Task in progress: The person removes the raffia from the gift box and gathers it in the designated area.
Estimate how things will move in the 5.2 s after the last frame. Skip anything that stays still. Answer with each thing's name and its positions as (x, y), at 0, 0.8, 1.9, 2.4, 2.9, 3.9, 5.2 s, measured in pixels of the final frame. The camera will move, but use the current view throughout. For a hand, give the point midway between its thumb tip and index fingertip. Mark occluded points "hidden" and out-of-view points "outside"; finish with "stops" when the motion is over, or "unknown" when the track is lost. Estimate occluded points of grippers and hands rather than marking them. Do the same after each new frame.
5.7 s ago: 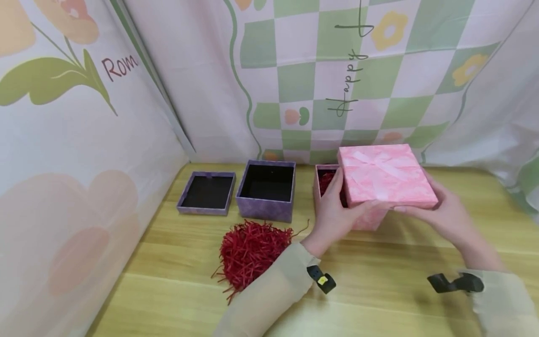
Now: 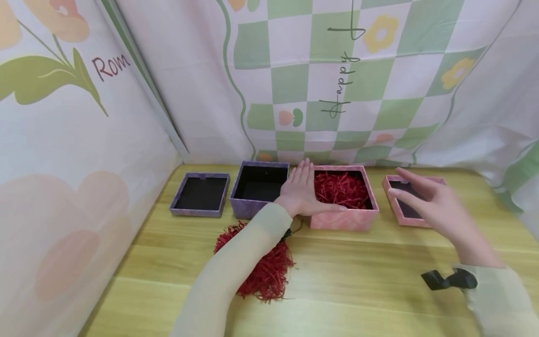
bunch of red raffia: (341, 189) (332, 187) (325, 192) (325, 191) (325, 192) (327, 190) (346, 171)
right hand: (407, 178) (340, 183) (332, 194) (335, 194) (334, 194) (335, 196) (348, 160)

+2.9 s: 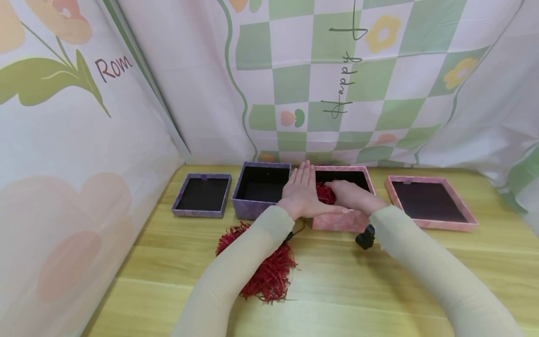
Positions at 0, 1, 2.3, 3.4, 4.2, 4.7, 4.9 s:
bunch of red raffia: (327, 193) (328, 191) (348, 172) (371, 155) (388, 198) (383, 233) (380, 244)
right hand: (336, 195) (337, 197) (349, 160) (373, 145) (388, 190) (384, 226) (378, 235)

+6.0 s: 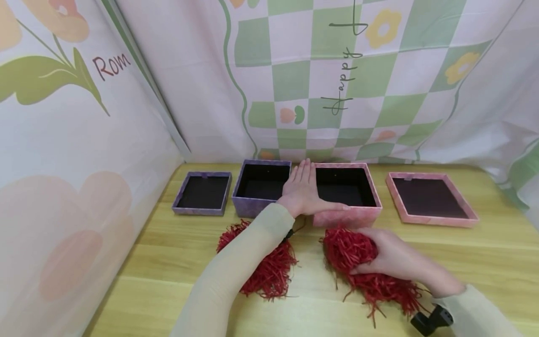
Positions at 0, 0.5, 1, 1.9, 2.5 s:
right hand: (357, 256) (362, 248) (376, 237) (407, 212) unknown

